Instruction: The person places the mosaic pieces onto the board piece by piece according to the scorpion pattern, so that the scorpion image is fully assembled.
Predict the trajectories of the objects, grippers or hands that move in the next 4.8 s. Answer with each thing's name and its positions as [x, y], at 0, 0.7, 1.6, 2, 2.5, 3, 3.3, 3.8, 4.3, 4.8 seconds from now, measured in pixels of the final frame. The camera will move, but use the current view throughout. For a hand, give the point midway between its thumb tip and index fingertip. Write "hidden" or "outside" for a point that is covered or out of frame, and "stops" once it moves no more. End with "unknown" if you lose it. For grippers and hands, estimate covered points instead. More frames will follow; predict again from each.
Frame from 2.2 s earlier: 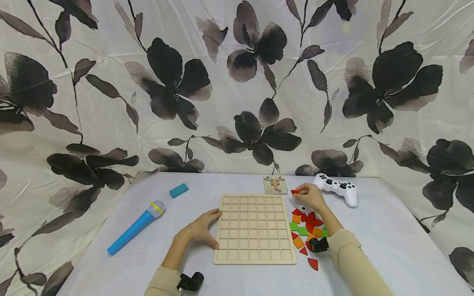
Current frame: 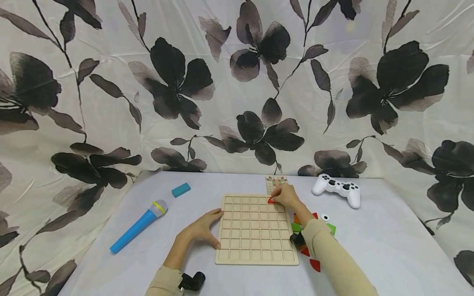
red quarter-circle mosaic piece: [321, 223] [321, 223] [321, 223] [320, 222] [321, 221] [303, 205] [285, 203] [281, 203] [279, 207] [279, 208]
right hand: [263, 197] [282, 199] [321, 222] [310, 223] [311, 223] [294, 205] [279, 200] [274, 200] [271, 204] [272, 206]

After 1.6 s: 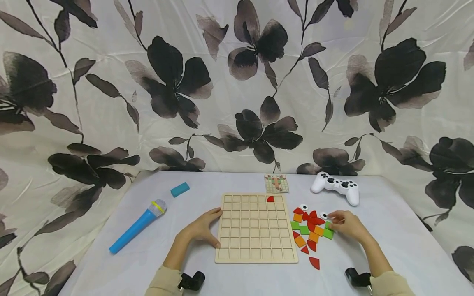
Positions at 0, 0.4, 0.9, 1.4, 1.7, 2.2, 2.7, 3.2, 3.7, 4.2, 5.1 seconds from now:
red quarter-circle mosaic piece: [319, 221] [319, 220] [319, 220] [302, 204] [284, 201] [280, 202] [278, 206] stops
right hand: [320, 221] [309, 221] [310, 221] [293, 204] [278, 198] [273, 199] [270, 203] [271, 205] [284, 206] [297, 222] [294, 230]

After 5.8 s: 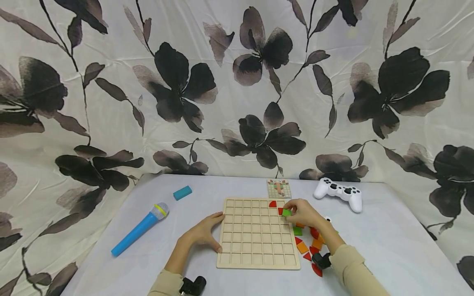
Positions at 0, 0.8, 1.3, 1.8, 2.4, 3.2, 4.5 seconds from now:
green square mosaic piece: [287, 213] [273, 211] stops
right hand: [278, 213] [264, 211] [263, 210] [266, 211] [266, 210] [303, 214] [307, 222]

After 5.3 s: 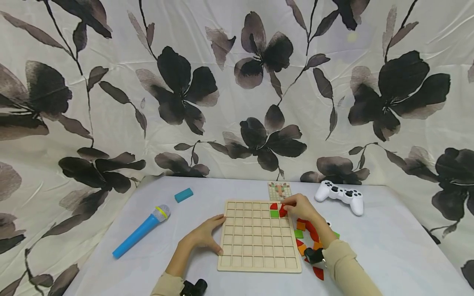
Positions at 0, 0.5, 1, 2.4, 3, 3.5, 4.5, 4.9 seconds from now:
red quarter-circle mosaic piece: [283, 207] [267, 211] stops
round white eye mosaic piece: [308, 215] [308, 215] [308, 215] [308, 215] [308, 215] [308, 216] [284, 199] [267, 201]
right hand: [275, 204] [259, 205] [256, 209] [292, 206] [304, 218] [299, 217] [276, 200] [259, 200]

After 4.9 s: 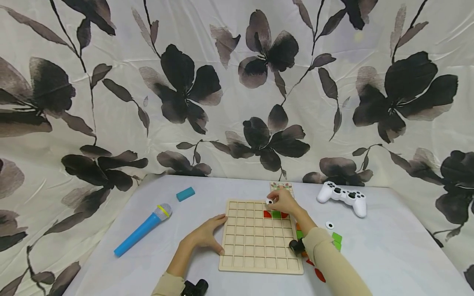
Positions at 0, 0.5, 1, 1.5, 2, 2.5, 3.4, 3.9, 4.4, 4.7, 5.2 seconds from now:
right hand: [261, 201] [257, 203] [258, 205] [257, 206] [258, 207] [275, 196] [321, 230] [323, 241] [321, 243] [321, 242] [306, 227]

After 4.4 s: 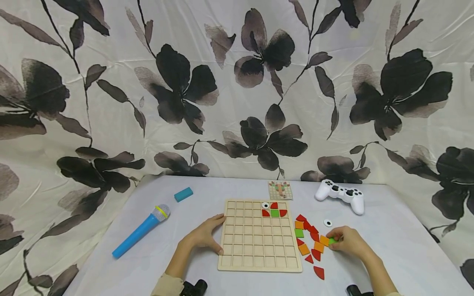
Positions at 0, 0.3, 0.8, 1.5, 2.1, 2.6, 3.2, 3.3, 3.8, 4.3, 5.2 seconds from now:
orange square mosaic piece: [299, 224] [299, 224] [299, 224] [299, 224] [299, 224] [301, 228] [304, 229] [304, 225] [273, 205] [257, 210] [256, 213]
right hand: [320, 241] [319, 240] [304, 225] [287, 215] [297, 226] [291, 228] [296, 227] [294, 223] [266, 202] [251, 206] [251, 212]

